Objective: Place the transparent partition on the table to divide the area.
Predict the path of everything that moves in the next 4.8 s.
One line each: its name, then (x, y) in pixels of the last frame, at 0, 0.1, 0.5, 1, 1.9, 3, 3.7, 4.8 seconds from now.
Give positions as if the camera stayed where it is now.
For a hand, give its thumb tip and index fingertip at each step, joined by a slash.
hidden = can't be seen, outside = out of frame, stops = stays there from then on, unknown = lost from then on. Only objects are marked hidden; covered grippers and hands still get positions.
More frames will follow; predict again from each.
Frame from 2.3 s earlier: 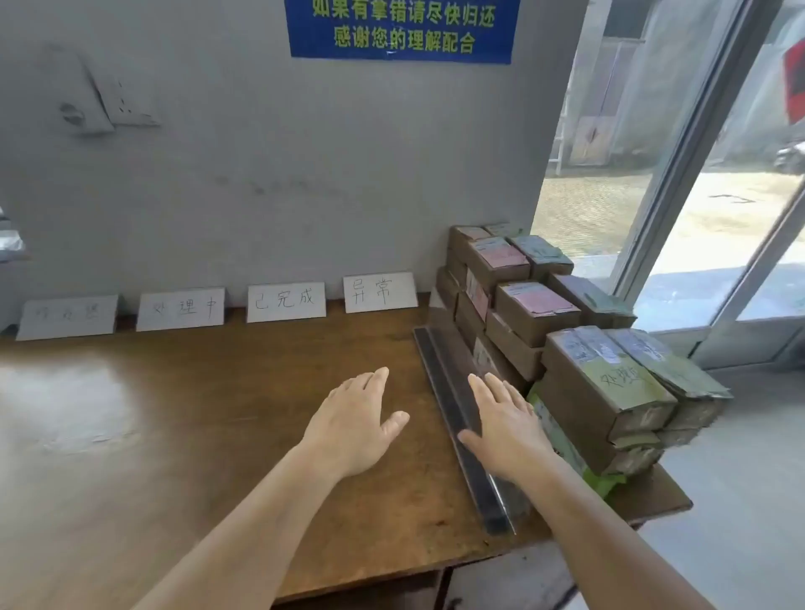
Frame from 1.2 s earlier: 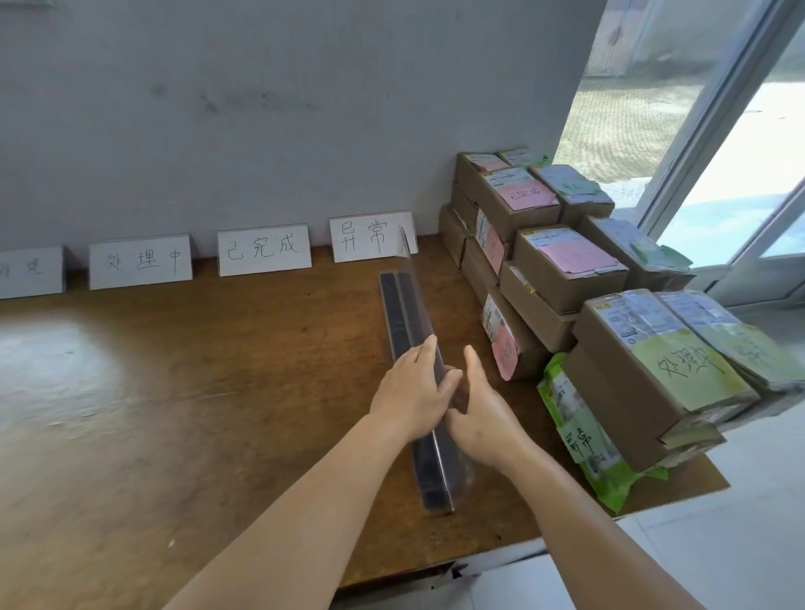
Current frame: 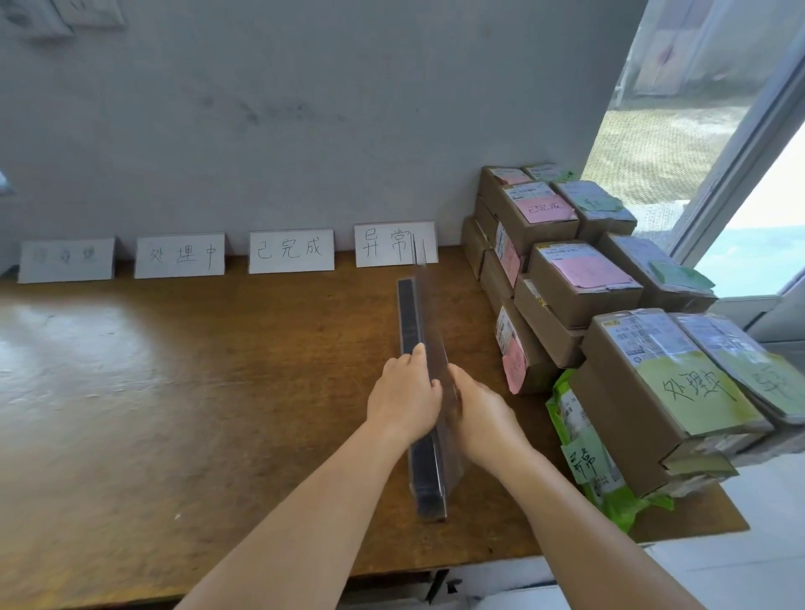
clear partition with dark base strip: (434, 377) (434, 373) (442, 373) (466, 361) (465, 347) stops
clear partition with dark base strip: hidden hidden hidden hidden hidden (386, 370) (339, 365) (336, 352)
left hand: (434, 371)/(419, 334) (426, 368)/(413, 336) (401, 367)/(391, 322) (403, 362)/(392, 328) (401, 363)/(388, 326) (342, 372)/(352, 365) (275, 382)/(266, 344) (272, 380)/(263, 352)
right hand: (447, 411)/(449, 354) (443, 414)/(446, 350) (469, 407)/(467, 351) (497, 378)/(492, 342) (472, 364)/(495, 321) (389, 390)/(386, 361) (357, 361)/(354, 329) (329, 359)/(361, 314)

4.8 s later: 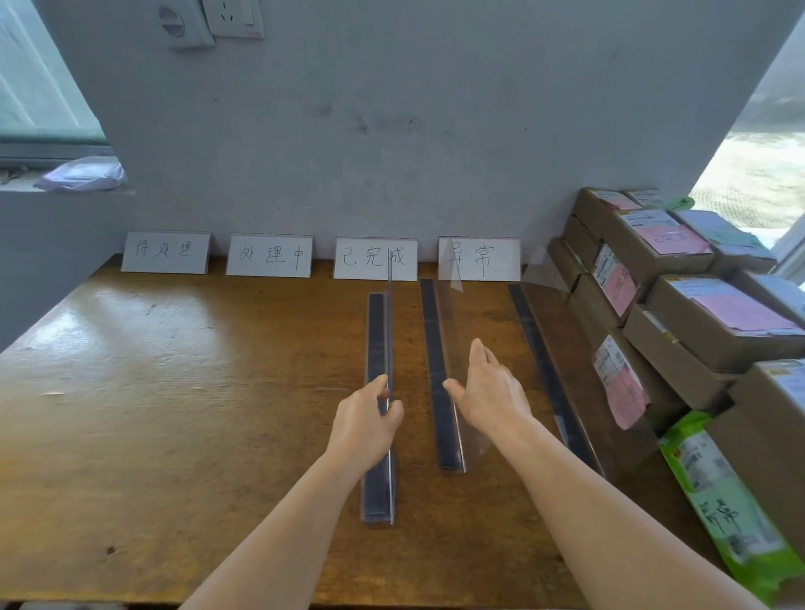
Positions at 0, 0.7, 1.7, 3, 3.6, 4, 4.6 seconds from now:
clear partition with dark base strip: hidden hidden hidden (380, 401) (301, 388) (294, 371) (301, 367)
clear partition with dark base strip: hidden hidden hidden hidden (190, 411) (196, 396) (198, 398)
left hand: (398, 394)/(383, 363) (399, 395)/(386, 366) (390, 394)/(382, 369) (349, 396)/(362, 383) (198, 403)/(192, 408) (206, 392)/(212, 354) (212, 389)/(211, 349)
right hand: (446, 377)/(477, 333) (485, 384)/(489, 334) (428, 377)/(456, 330) (372, 411)/(377, 365) (306, 397)/(310, 352) (298, 377)/(301, 331) (286, 378)/(311, 331)

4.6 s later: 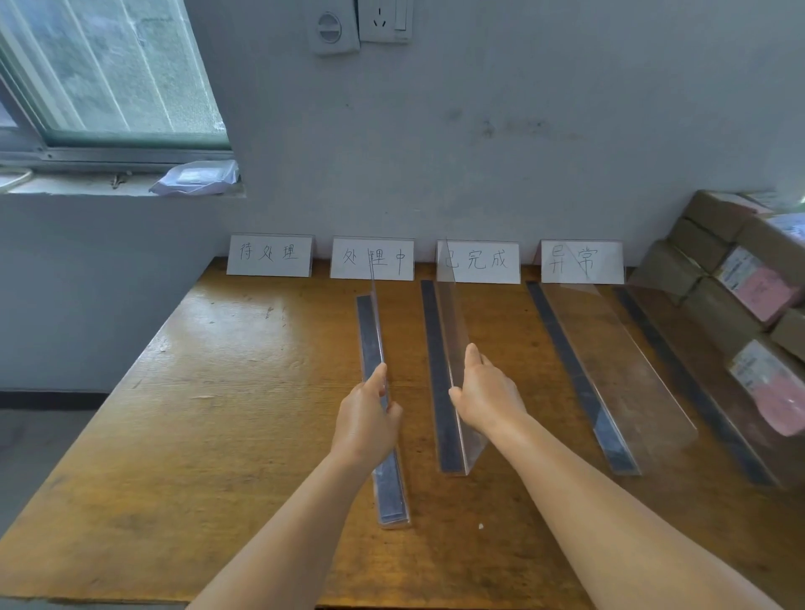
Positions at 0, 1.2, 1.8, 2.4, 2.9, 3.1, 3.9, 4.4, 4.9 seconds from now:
clear partition with dark base strip: hidden (391, 399) (339, 401) (274, 398) (289, 374) (290, 370) (287, 367) (277, 347) (277, 347)
clear partition with dark base strip: (380, 402) (379, 404) (271, 415) (188, 412) (190, 397) (191, 395) (191, 395) (175, 397) (44, 348)
left hand: (394, 394)/(385, 354) (388, 396)/(374, 365) (271, 408)/(280, 392) (200, 405)/(200, 361) (207, 393)/(206, 352) (207, 389)/(206, 350) (206, 391)/(206, 351) (159, 383)/(174, 382) outside/(22, 374)
right hand: (455, 383)/(473, 335) (391, 397)/(401, 357) (353, 399)/(343, 357) (287, 395)/(288, 353) (300, 370)/(296, 336) (298, 365)/(297, 329) (273, 369)/(300, 323) (226, 362)/(245, 318) (112, 318)/(76, 286)

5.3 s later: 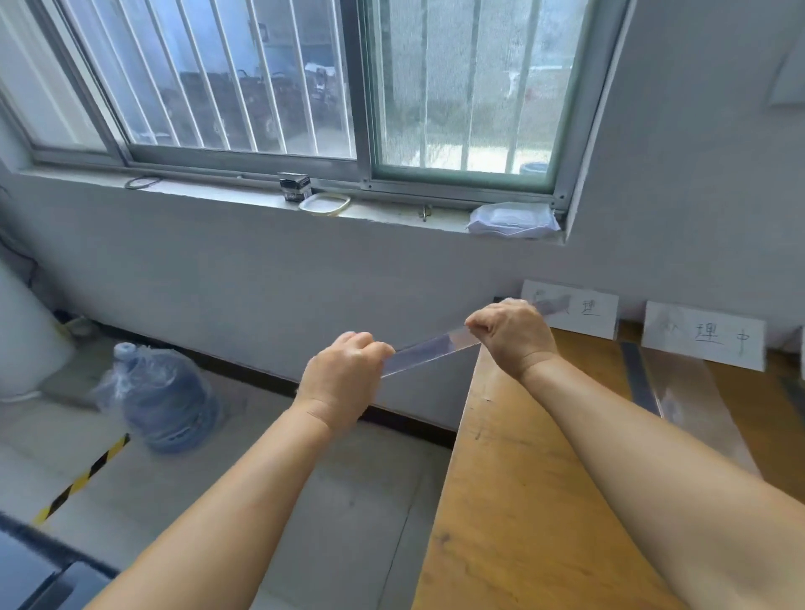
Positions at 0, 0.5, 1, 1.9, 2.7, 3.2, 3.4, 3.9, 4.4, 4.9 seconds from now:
clear partition with dark base strip: (434, 346) (472, 361) (534, 470) (525, 443) (523, 439) (525, 437) (524, 436) (510, 391) stops
left hand: (372, 355)/(389, 344) (426, 344)/(418, 299) (502, 406)/(495, 376) (530, 399)/(524, 373) (525, 390)/(519, 363) (525, 394)/(514, 367) (535, 392)/(523, 352) (697, 479)/(704, 411) outside unknown
right hand: (474, 314)/(469, 328) (489, 318)/(482, 326) (541, 401)/(537, 415) (511, 432)/(511, 390) (506, 420)/(508, 383) (504, 418)/(527, 389) (531, 415)/(554, 387) (747, 511)/outside outside unknown

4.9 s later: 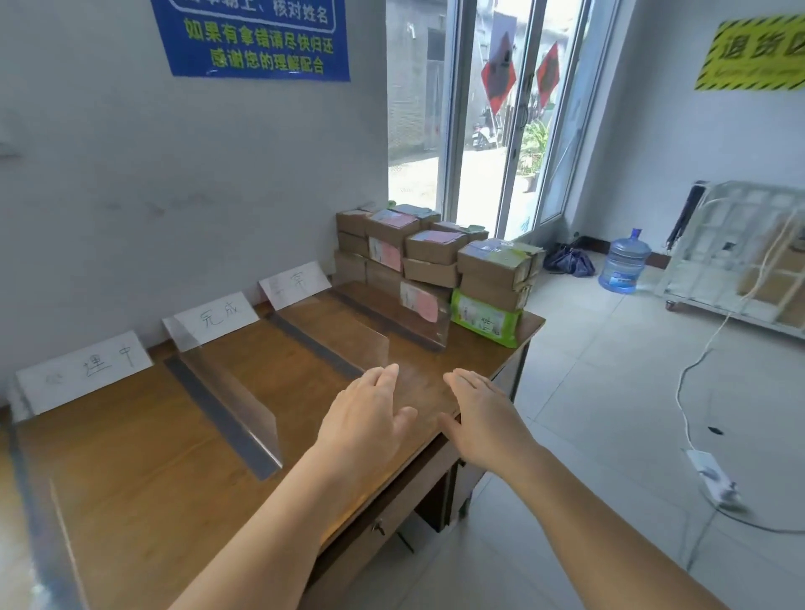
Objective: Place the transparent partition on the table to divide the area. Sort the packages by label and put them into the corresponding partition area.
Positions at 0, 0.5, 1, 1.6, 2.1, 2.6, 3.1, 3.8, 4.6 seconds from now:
cardboard box with yellow 处理中 note: (493, 264) (493, 264) (493, 264) (488, 263) (488, 256) (419, 253) (328, 275) (245, 310) (237, 318)
cardboard box with yellow 异常 note: (522, 254) (522, 254) (522, 254) (503, 258) (506, 241) (448, 234) (370, 257) (317, 309) (298, 309)
left hand: (416, 401)/(396, 353) (465, 306)/(449, 275) (487, 274)/(465, 255) (495, 264)/(460, 272) (497, 261)/(470, 258) (427, 264)/(403, 253) (336, 289)/(306, 272) (254, 309)/(228, 303) (249, 307)/(224, 302)
right hand: (431, 408)/(442, 363) (485, 310)/(494, 284) (523, 265)/(526, 251) (517, 251)/(518, 254) (527, 240)/(523, 237) (473, 241)/(469, 235) (393, 262)/(393, 251) (334, 300)/(333, 293) (306, 286)/(306, 280)

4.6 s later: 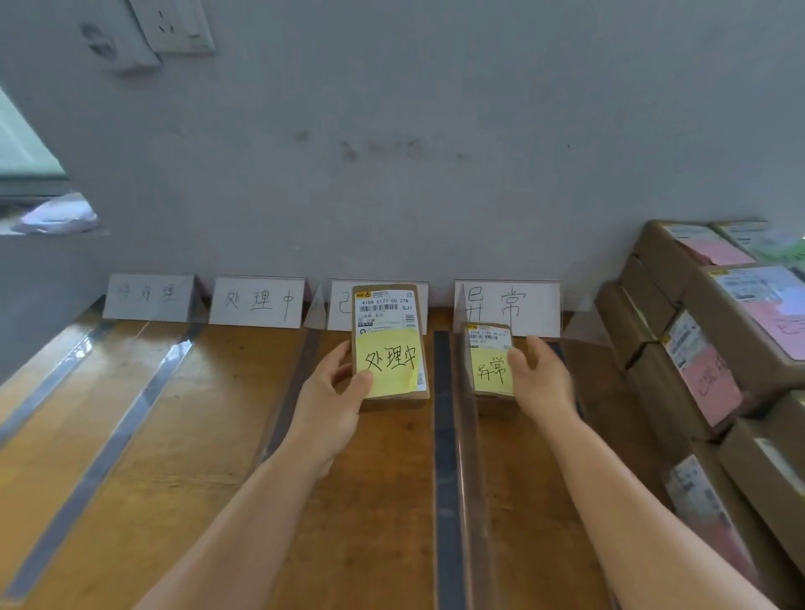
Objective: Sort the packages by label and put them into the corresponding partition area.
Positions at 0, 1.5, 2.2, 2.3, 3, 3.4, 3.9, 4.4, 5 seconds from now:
cardboard box with yellow 处理中 note: (389, 343) (234, 364) (216, 344) (219, 354) stops
left hand: (370, 368)/(353, 336) (176, 403)/(185, 371) (179, 384)/(193, 337) (187, 385)/(201, 331) outside/(372, 502) outside outside outside outside
right hand: (514, 349)/(528, 332) (194, 395)/(205, 367) (200, 389)/(222, 335) (205, 394)/(229, 338) outside/(458, 570) outside outside outside outside

